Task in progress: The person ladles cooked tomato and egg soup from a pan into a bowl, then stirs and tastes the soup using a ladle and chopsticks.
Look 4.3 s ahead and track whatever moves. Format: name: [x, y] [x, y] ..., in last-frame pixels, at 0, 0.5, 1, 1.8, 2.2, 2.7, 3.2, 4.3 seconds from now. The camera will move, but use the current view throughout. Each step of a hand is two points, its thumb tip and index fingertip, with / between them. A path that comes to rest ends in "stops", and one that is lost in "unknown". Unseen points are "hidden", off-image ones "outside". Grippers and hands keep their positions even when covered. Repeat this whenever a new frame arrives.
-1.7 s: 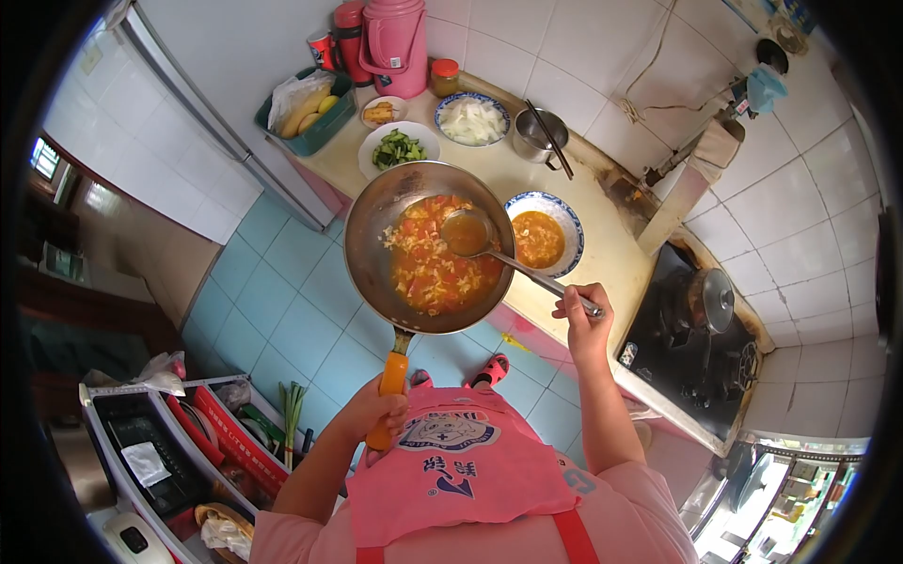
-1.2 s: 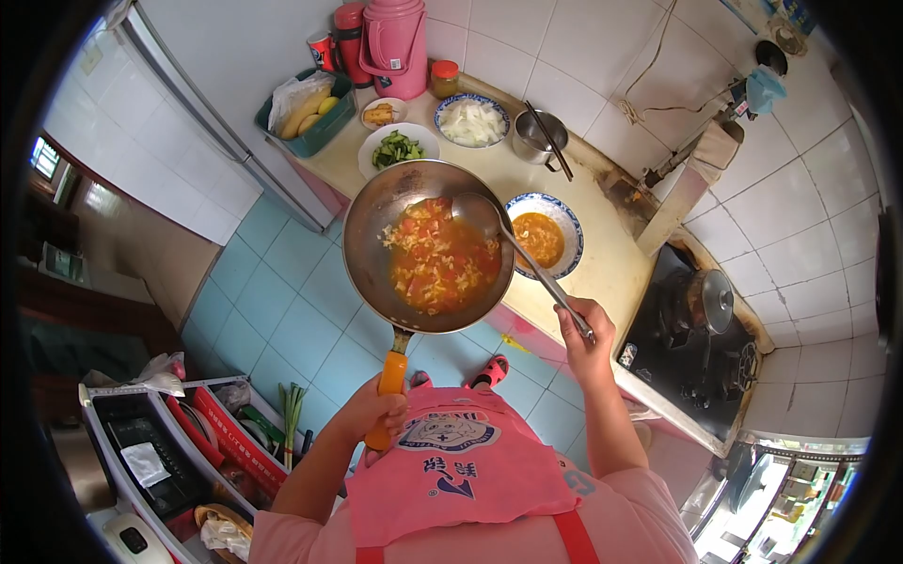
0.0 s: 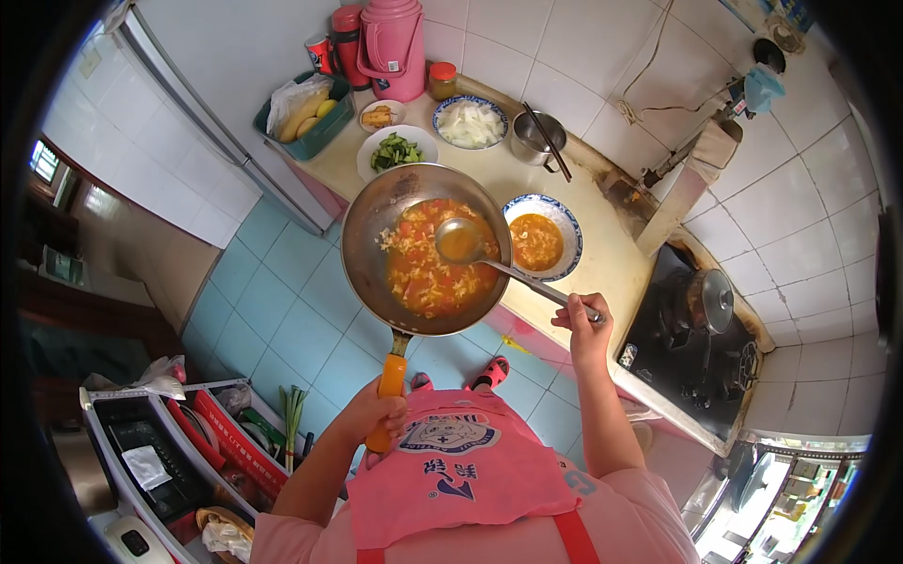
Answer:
metal pan with orange handle: [425, 251] [426, 252] [431, 250] [440, 245] [436, 248] [430, 253] [425, 254] [402, 255]
long metal ladle: [485, 259] [487, 261] [493, 258] [553, 235] [581, 255] [586, 243] [524, 220] [447, 266]
left hand: [405, 403]/[402, 391] [404, 406]/[402, 393] [407, 403]/[405, 392] [414, 395]/[412, 384] [408, 398]/[405, 388] [404, 397]/[402, 389] [400, 401]/[398, 392] [384, 405]/[384, 395]
right hand: [574, 294]/[571, 304] [575, 297]/[572, 306] [584, 293]/[581, 304] [655, 293]/[648, 305] [642, 297]/[637, 304] [617, 305]/[623, 302] [612, 298]/[612, 294] [538, 334]/[541, 328]

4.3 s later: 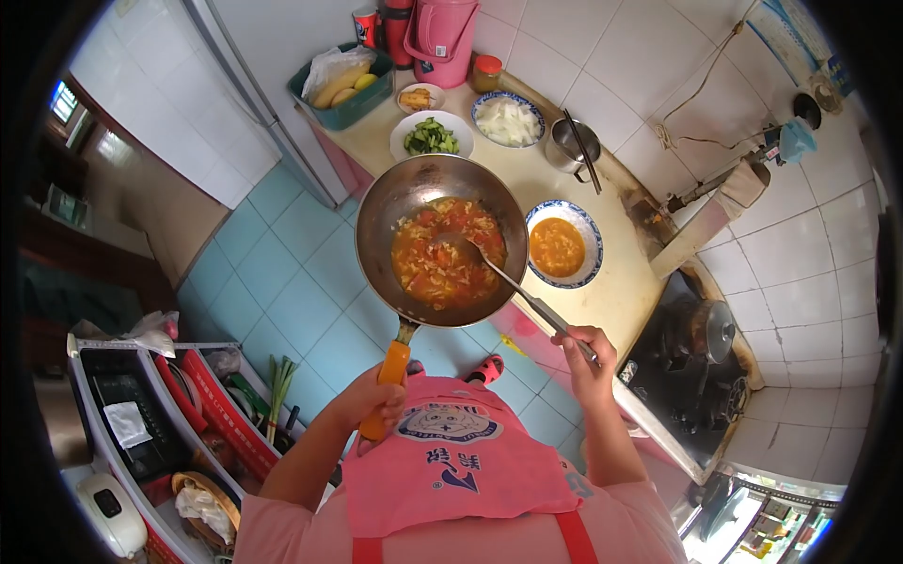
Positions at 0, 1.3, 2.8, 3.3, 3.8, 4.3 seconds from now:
metal pan with orange handle: [442, 243] [409, 249] [465, 242] [474, 235] [462, 240] [457, 243]
long metal ladle: [485, 261] [438, 213] [533, 236] [612, 253] [614, 239] [482, 225]
left hand: [403, 394]/[403, 383] [368, 405]/[370, 392] [408, 393]/[405, 384] [419, 382]/[419, 372] [413, 384]/[412, 375] [407, 394]/[407, 382]
right hand: [566, 340]/[570, 335] [531, 285]/[530, 274] [636, 309]/[630, 307] [665, 323]/[661, 321] [650, 326]/[651, 319] [558, 311]/[560, 303]

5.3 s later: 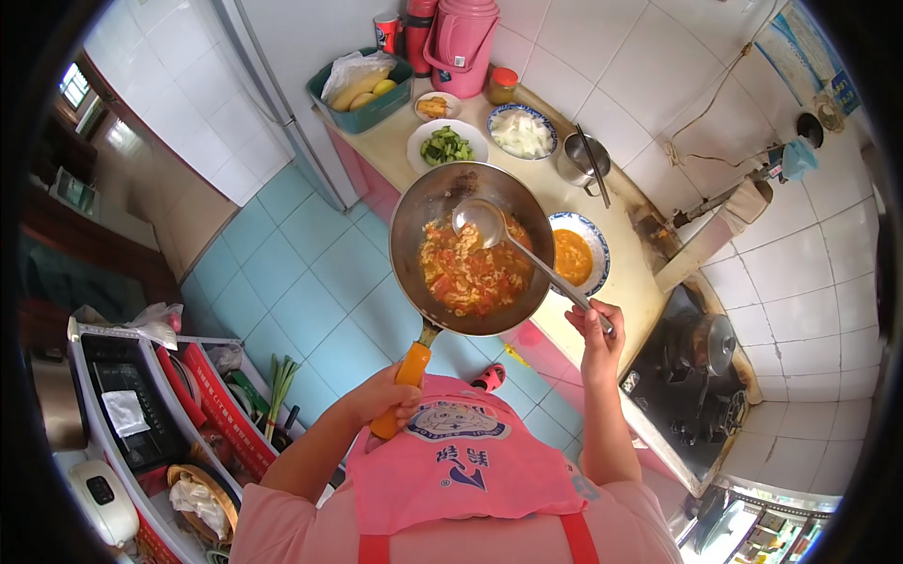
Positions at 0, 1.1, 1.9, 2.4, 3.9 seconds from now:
metal pan with orange handle: [471, 250] [475, 260] [478, 260] [496, 252] [480, 254]
long metal ladle: [505, 237] [502, 259] [503, 263] [551, 249] [571, 237]
right hand: [594, 311]/[591, 304] [597, 317]/[593, 312] [609, 316]/[601, 317] [650, 318]/[642, 319] [637, 331]/[639, 322]

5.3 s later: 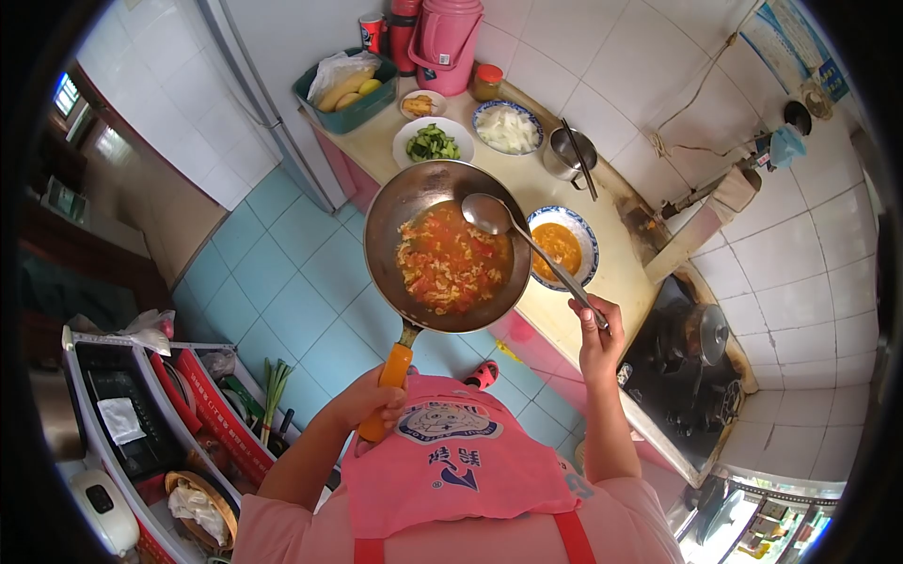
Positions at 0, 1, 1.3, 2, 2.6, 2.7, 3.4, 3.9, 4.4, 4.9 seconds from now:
metal pan with orange handle: [447, 248] [457, 246] [465, 244] [465, 243] [451, 246] [450, 246] [442, 243] stops
long metal ladle: [512, 226] [533, 236] [597, 236] [602, 240] [517, 237] [516, 238] [509, 250] [494, 254] [477, 281] [497, 248]
right hand: [585, 309]/[587, 301] [632, 300]/[625, 300] [669, 322]/[665, 321] [656, 323]/[655, 318] [592, 311]/[592, 303] [596, 309]/[593, 303] [613, 332]/[610, 323] [576, 341]/[579, 334] [566, 350]/[569, 343] [587, 319]/[584, 314]

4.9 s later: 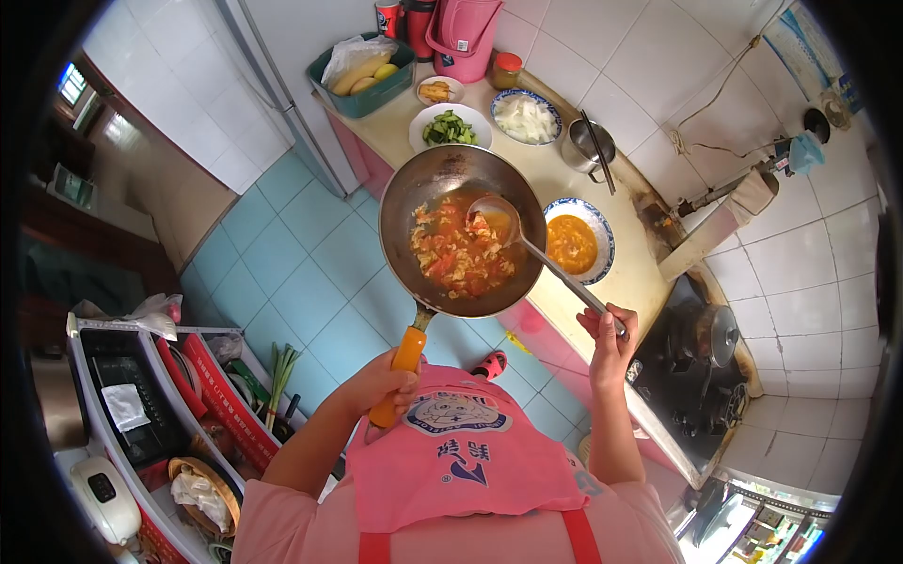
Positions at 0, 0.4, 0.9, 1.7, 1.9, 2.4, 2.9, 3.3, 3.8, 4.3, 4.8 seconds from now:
metal pan with orange handle: [463, 233] [461, 231] [459, 228] [460, 227] [460, 229] [460, 233] [457, 234] [462, 237] [471, 235] [501, 231] [493, 236]
long metal ladle: [521, 238] [536, 233] [518, 252] [520, 234] [530, 226] [525, 236] [511, 248] [512, 252] [537, 242] [615, 233] [624, 262]
left hand: [414, 383]/[417, 370] [415, 381]/[418, 370] [413, 377]/[413, 369] [410, 380]/[412, 368] [412, 380]/[412, 370] [414, 385]/[414, 374] [411, 386]/[414, 374] [416, 388]/[417, 377] [420, 387]/[421, 377] [441, 376]/[442, 366] [432, 381]/[432, 369]
right hand: [609, 314]/[605, 309] [616, 320]/[617, 312] [619, 308]/[615, 309] [610, 317]/[611, 308] [600, 331]/[606, 323] [602, 323]/[606, 316] [595, 335]/[598, 325] [609, 319]/[604, 314] [638, 316]/[632, 313] [688, 330]/[683, 331] [652, 319]/[654, 316]

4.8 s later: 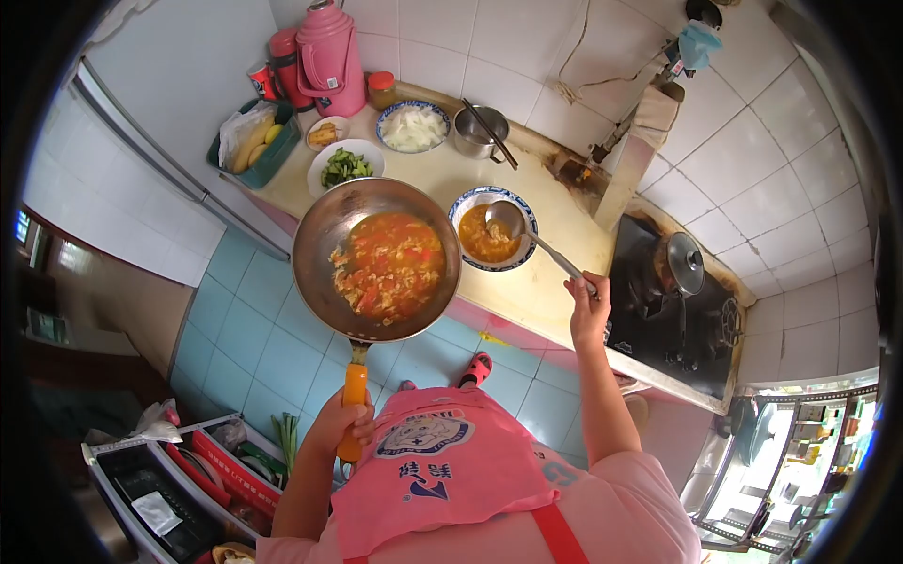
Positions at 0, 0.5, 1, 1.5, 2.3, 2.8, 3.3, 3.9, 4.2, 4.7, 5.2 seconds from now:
metal pan with orange handle: [377, 261] [369, 267] [361, 267] [358, 263] [351, 258] [349, 261] [350, 264] [356, 268] [365, 268] [379, 263] [378, 265]
long metal ladle: [529, 234] [519, 215] [434, 247] [430, 248] [439, 252] [432, 259] [430, 255] [432, 262] [443, 252] [506, 230] [536, 234]
right hand: [579, 280]/[581, 276] [615, 284]/[611, 277] [530, 306]/[530, 297] [537, 290]/[532, 287] [547, 302]/[547, 295] [546, 297]/[544, 293] [531, 308]/[533, 301] [550, 286]/[547, 291] [566, 280]/[562, 284] [618, 277]/[613, 283] [589, 277]/[588, 274]

